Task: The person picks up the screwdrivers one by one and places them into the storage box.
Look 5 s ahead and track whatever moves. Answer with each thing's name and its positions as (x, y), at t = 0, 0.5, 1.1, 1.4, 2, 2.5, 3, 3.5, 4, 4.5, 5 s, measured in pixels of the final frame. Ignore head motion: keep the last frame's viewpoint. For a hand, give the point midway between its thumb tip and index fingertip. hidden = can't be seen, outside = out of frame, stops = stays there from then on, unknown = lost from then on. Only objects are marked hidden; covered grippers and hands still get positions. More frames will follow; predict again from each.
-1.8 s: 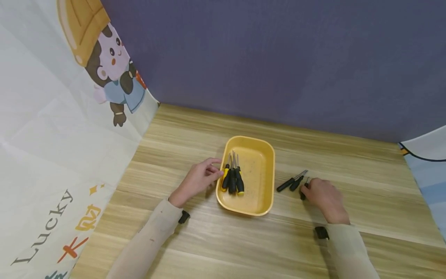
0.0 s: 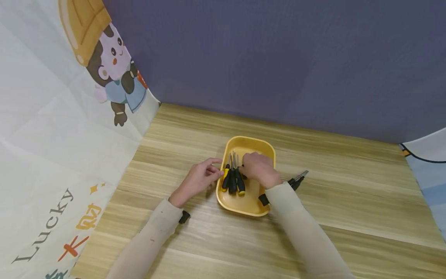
black-handled screwdriver: (298, 181) (298, 181) (298, 181) (298, 181) (298, 181) (298, 183) (302, 185) (291, 168) (257, 164) (244, 176) (244, 177)
right hand: (247, 172) (248, 170) (269, 169) (290, 174) (305, 185) (307, 185) (307, 187) (298, 174) (263, 164) (246, 171) (246, 171)

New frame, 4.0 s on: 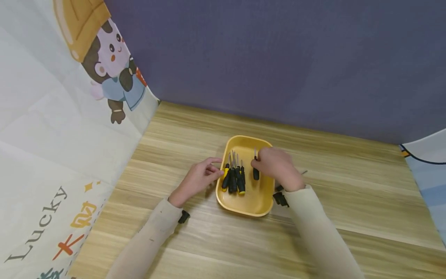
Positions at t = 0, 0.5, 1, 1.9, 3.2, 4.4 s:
black-handled screwdriver: (256, 167) (243, 178) (243, 179) (244, 174) (244, 174) hidden
long thin black screwdriver: (290, 181) (290, 181) (290, 181) (290, 181) (292, 184) (246, 166)
right hand: (262, 166) (245, 172) (245, 172) (286, 176) (296, 184) (246, 173)

